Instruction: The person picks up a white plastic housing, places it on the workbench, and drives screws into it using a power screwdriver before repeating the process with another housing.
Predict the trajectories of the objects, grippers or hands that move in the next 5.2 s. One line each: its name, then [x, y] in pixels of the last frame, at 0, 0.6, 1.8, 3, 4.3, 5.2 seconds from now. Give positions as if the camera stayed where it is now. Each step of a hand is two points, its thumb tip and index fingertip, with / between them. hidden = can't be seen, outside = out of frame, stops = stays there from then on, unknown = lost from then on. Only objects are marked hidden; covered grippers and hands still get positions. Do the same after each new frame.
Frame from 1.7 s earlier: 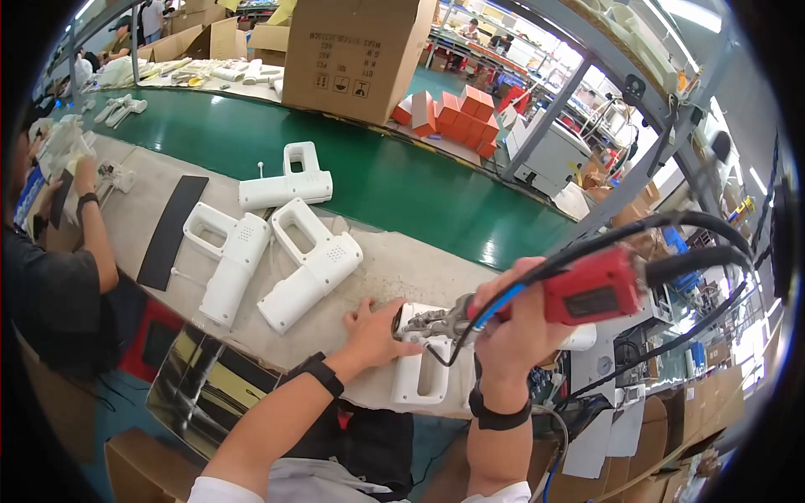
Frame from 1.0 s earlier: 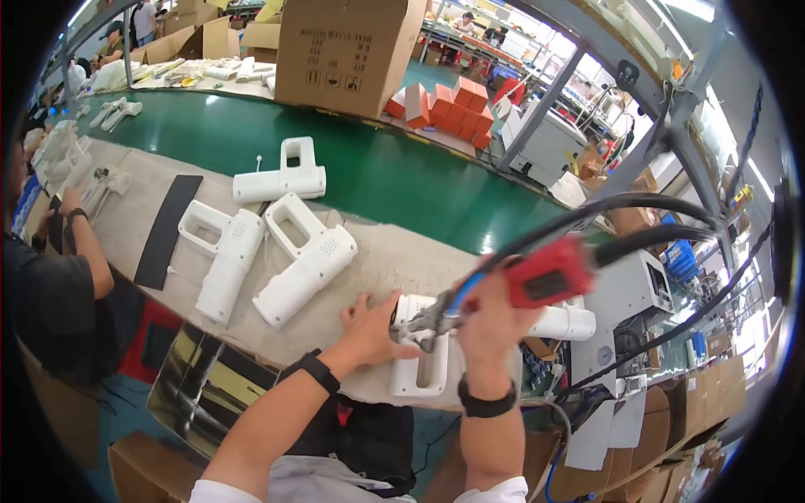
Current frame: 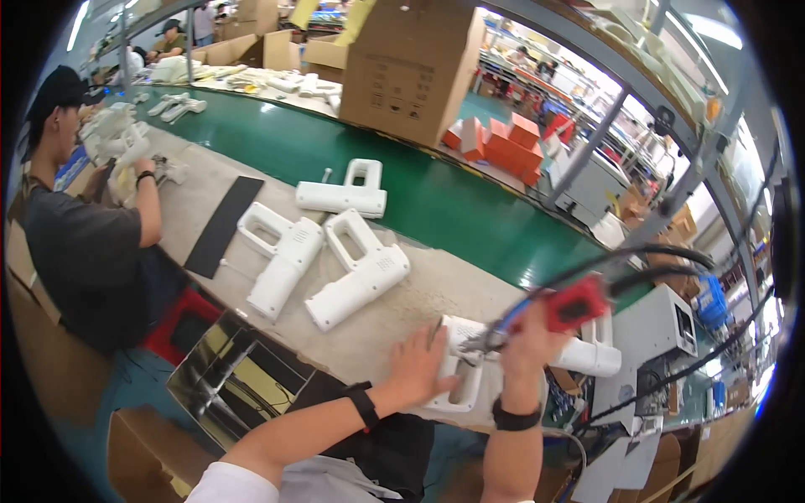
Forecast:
red power screwdriver: [563, 311] [594, 334] [552, 316] [489, 234] [570, 280] [622, 358]
white plastic housing: [463, 352] [467, 310] [478, 310] [475, 502] hidden hidden
left hand: [455, 375]/[445, 322] [446, 337]/[437, 287] [454, 334]/[442, 291] [394, 425]/[402, 371] [297, 306]/[282, 268] [398, 204]/[393, 197]
right hand: [544, 295]/[551, 290] [565, 313]/[562, 308] [525, 304]/[530, 298] outside [550, 288]/[589, 273] [603, 351]/[625, 337]

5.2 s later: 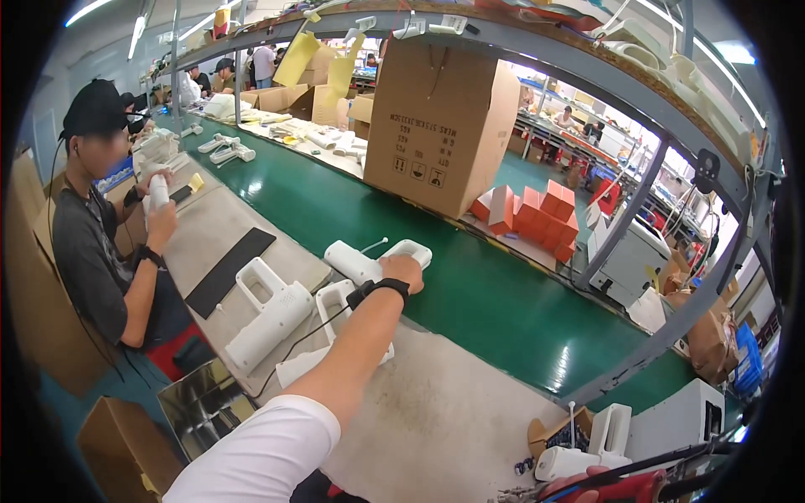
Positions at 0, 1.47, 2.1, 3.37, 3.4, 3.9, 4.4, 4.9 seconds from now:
red power screwdriver: [619, 488] [620, 472] [570, 426] [602, 422] [594, 415] [538, 392] [576, 431] [599, 451]
white plastic housing: [371, 265] [384, 433] [382, 437] [403, 453] [404, 452] [398, 455] [426, 445] [417, 443]
left hand: [411, 280]/[408, 272] [433, 466]/[435, 435] [426, 477]/[432, 449] [396, 473]/[411, 424] [397, 473]/[413, 424] [400, 483]/[403, 436] [419, 464]/[424, 418] [392, 459]/[402, 404]
right hand: [587, 490]/[628, 468] [587, 470]/[596, 462] [536, 412]/[536, 413] [554, 421]/[558, 417] [542, 409]/[546, 407] [480, 382]/[482, 383] [515, 419]/[515, 416] [531, 435]/[540, 429]

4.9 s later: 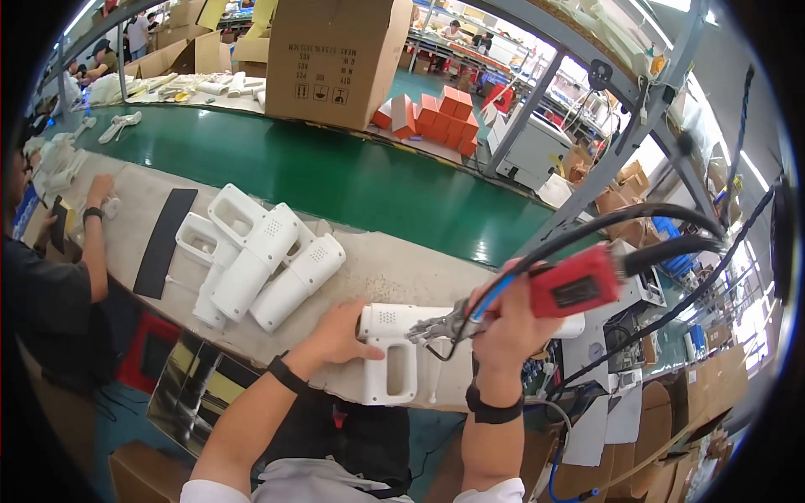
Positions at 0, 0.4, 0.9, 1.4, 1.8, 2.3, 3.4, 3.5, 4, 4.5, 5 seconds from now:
red power screwdriver: [557, 289] [496, 239] [476, 256] [505, 273] [514, 279] [568, 284] [577, 308] [562, 306] [517, 302] [577, 316] [481, 300]
white plastic housing: [398, 334] [412, 345] [410, 347] [414, 344] [412, 340] [418, 339] [412, 294] stops
left hand: [383, 357]/[370, 304] [395, 365]/[382, 316] [398, 363]/[384, 314] [402, 365]/[386, 308] [405, 367]/[384, 305] [406, 366]/[384, 304] [397, 325]/[372, 275] [392, 326]/[368, 276] [396, 329]/[374, 279] stops
right hand: [505, 267]/[510, 262] [450, 225]/[451, 227] [442, 239]/[442, 240] [442, 259]/[446, 257] [467, 261]/[464, 262] [526, 262]/[523, 263] [524, 300]/[533, 292] [514, 294]/[521, 289] [473, 291]/[481, 293] [502, 296]/[508, 284] [415, 292]/[427, 282]

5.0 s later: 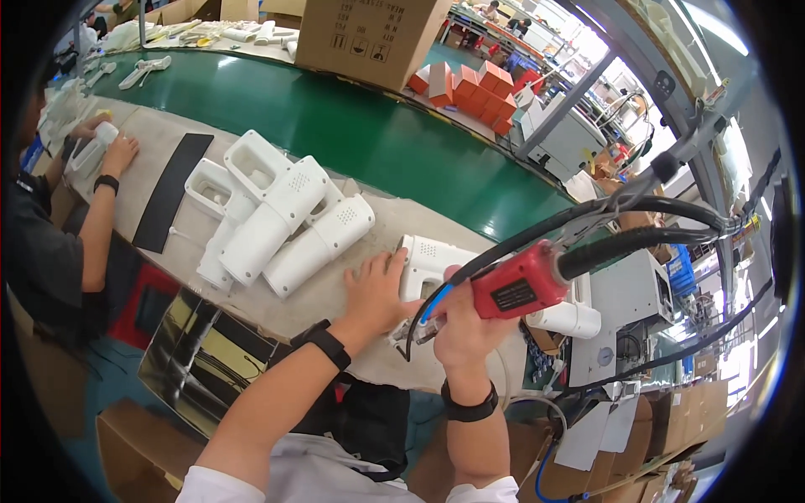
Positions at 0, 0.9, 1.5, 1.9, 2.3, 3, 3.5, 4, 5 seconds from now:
red power screwdriver: [508, 287] [542, 215] [542, 215] [542, 215] [538, 214] [612, 331] [615, 325] [600, 313] [589, 312]
white plastic housing: [434, 268] [365, 407] outside hidden hidden hidden hidden hidden hidden
white plastic housing: hidden [429, 273] [429, 273] [429, 273] [429, 273] [405, 330] [388, 326] [393, 322] [390, 315]
left hand: [415, 302]/[399, 251] [287, 416]/[298, 353] [311, 237]/[316, 161] [281, 329]/[274, 304] [389, 327]/[407, 282] [380, 323]/[407, 308] [434, 322]/[455, 283] [438, 332]/[438, 300] [435, 334]/[435, 306]
right hand: [460, 274]/[474, 264] [414, 456]/[405, 413] outside outside [516, 217]/[537, 199] [611, 320]/[613, 313] [612, 318]/[608, 312] [594, 308]/[590, 302] [580, 301]/[583, 291]

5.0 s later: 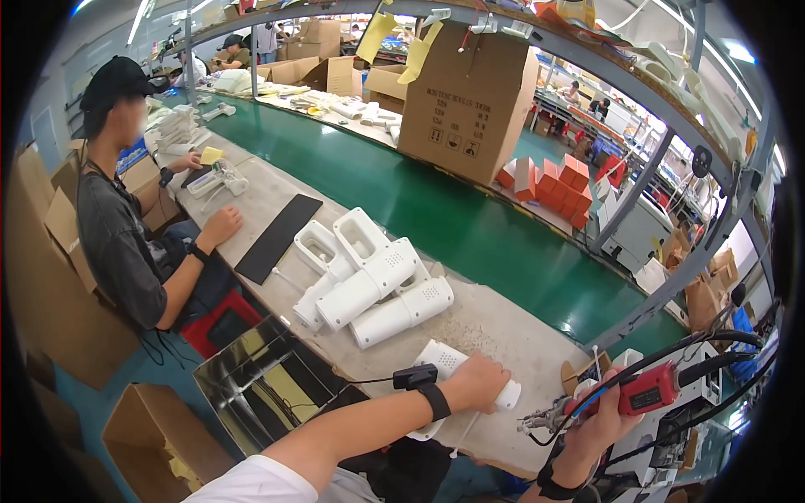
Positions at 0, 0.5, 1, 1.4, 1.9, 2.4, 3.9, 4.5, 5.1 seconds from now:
red power screwdriver: [633, 395] [629, 372] [610, 357] [630, 370] [598, 378] [629, 343] [614, 358] [585, 312] [614, 344]
white plastic housing: [453, 377] [459, 373] [463, 376] [461, 376] [459, 377] [472, 387] [483, 379] [481, 389] [488, 388]
left hand: [490, 406]/[496, 381] [492, 406]/[494, 380] [494, 410]/[491, 378] [492, 409]/[492, 380] [487, 406]/[496, 377] [454, 406]/[458, 364] [464, 395]/[459, 347] [467, 408]/[465, 359] [476, 401]/[471, 349]
right hand: [617, 378]/[622, 370] [610, 349]/[616, 344] [592, 337]/[592, 335] [609, 347]/[612, 345] [572, 362]/[578, 359] [600, 319]/[601, 313] [585, 333]/[590, 329] [553, 292]/[549, 293] [580, 319]/[578, 316]

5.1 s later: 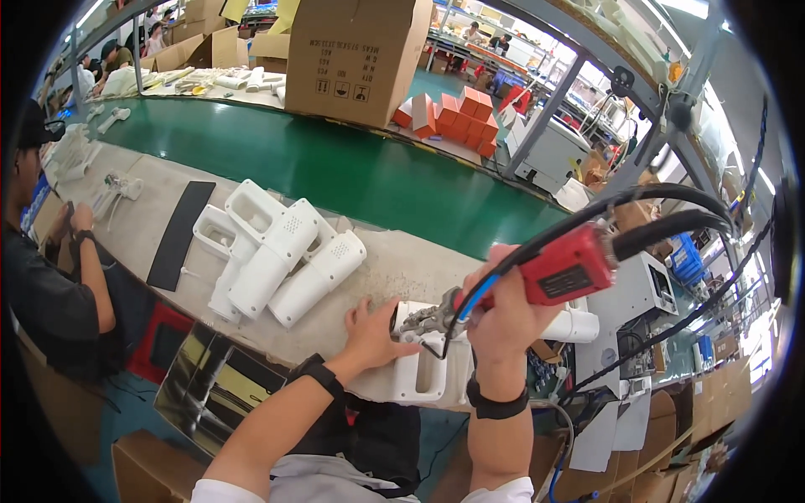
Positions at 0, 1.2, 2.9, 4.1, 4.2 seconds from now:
red power screwdriver: [551, 273] [575, 276] [514, 296] [587, 267] [577, 266]
white plastic housing: [425, 340] [437, 320] [432, 291] [429, 294] [420, 299]
left hand: [418, 352]/[397, 299] [429, 352]/[400, 298] [411, 323]/[396, 276] [412, 322]/[391, 275] [402, 324]/[380, 276]
right hand: [507, 253]/[503, 250] [547, 267]/[542, 261] [497, 288]/[502, 287] [547, 272]/[548, 262] [553, 273]/[559, 258]

